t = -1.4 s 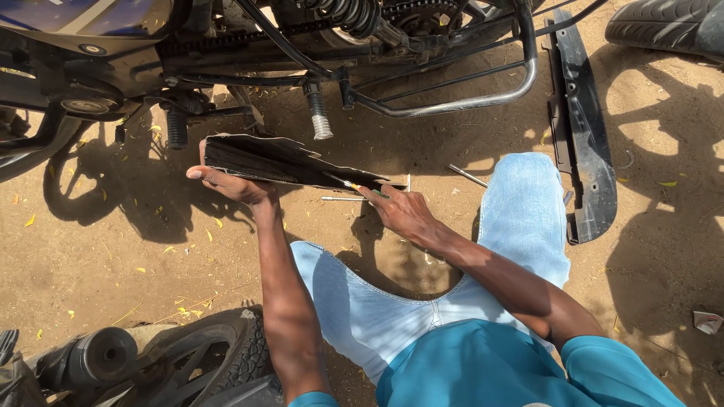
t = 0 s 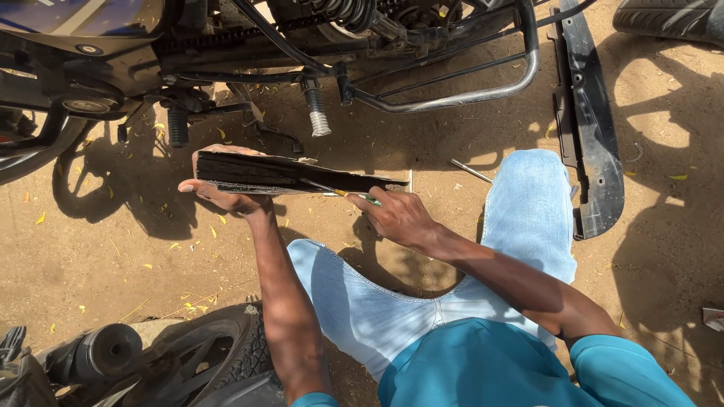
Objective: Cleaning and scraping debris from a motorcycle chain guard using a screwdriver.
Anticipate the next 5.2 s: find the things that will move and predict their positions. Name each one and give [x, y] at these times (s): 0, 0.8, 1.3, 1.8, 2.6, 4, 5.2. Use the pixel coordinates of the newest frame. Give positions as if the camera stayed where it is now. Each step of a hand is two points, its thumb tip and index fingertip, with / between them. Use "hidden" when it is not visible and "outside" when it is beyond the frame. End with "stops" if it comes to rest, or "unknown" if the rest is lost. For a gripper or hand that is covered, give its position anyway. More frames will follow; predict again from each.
greasy black chain guard: [294, 175] [294, 180] [294, 182] [289, 186] [300, 187] stops
yellow and green screwdriver: [343, 193] [320, 180] [325, 187] [337, 189] [330, 193] [343, 194] [345, 196]
left hand: [207, 181]/[207, 169] [180, 196]/[221, 160] [171, 200]/[215, 158] [168, 203]/[215, 160] [181, 202]/[226, 165] [186, 200]/[233, 164] [187, 202]/[233, 167]
right hand: [367, 204]/[346, 189] [349, 192]/[326, 180] [353, 202]/[336, 182] [358, 208]/[345, 187] [359, 214]/[340, 191] [364, 212]/[349, 191] [363, 212]/[346, 194]

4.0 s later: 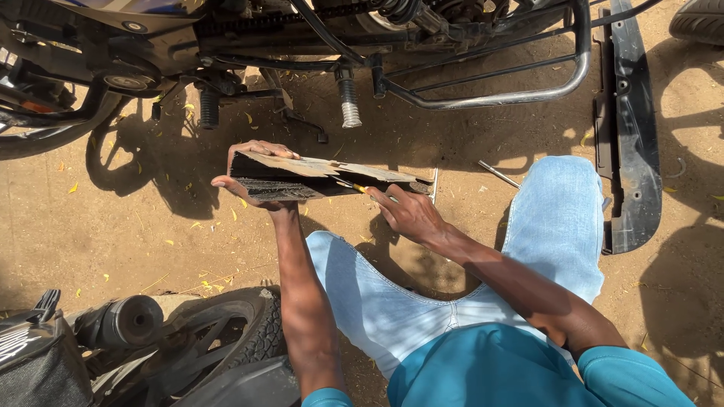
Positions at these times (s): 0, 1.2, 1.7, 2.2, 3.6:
yellow and green screwdriver: [363, 189] [364, 191] [370, 187] [375, 188] [375, 178]
right hand: [383, 208]/[369, 186] [382, 208]/[366, 188] [386, 206]/[372, 187] [389, 206]/[380, 188] [404, 191]/[382, 176]

